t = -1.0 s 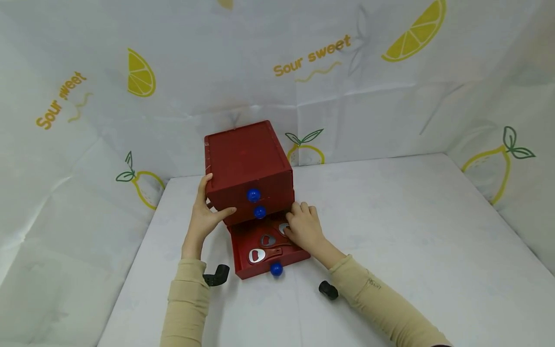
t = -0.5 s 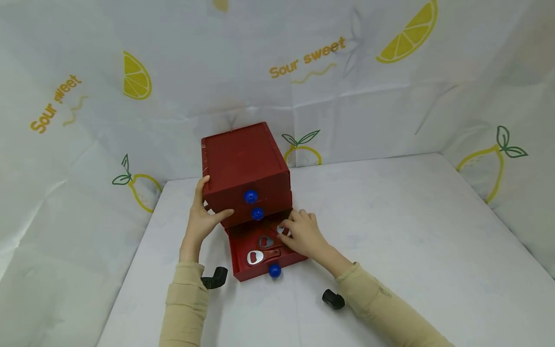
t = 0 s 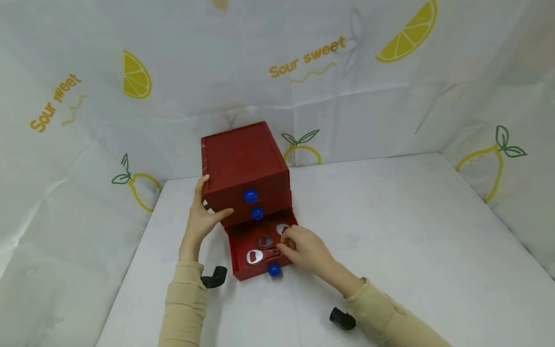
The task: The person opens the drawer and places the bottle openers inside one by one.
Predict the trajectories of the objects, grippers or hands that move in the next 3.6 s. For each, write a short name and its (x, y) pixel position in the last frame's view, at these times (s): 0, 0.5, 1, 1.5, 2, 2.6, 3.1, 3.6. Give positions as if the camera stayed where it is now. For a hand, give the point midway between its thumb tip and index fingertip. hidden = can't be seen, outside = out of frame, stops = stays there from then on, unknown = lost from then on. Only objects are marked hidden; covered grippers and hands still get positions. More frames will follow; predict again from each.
red drawer with blue knob: (269, 255) (269, 255) (269, 255) (265, 240) (260, 228) stops
right hand: (286, 248) (283, 270) (278, 277) (271, 254) (265, 233) (264, 229) (265, 230) (286, 223)

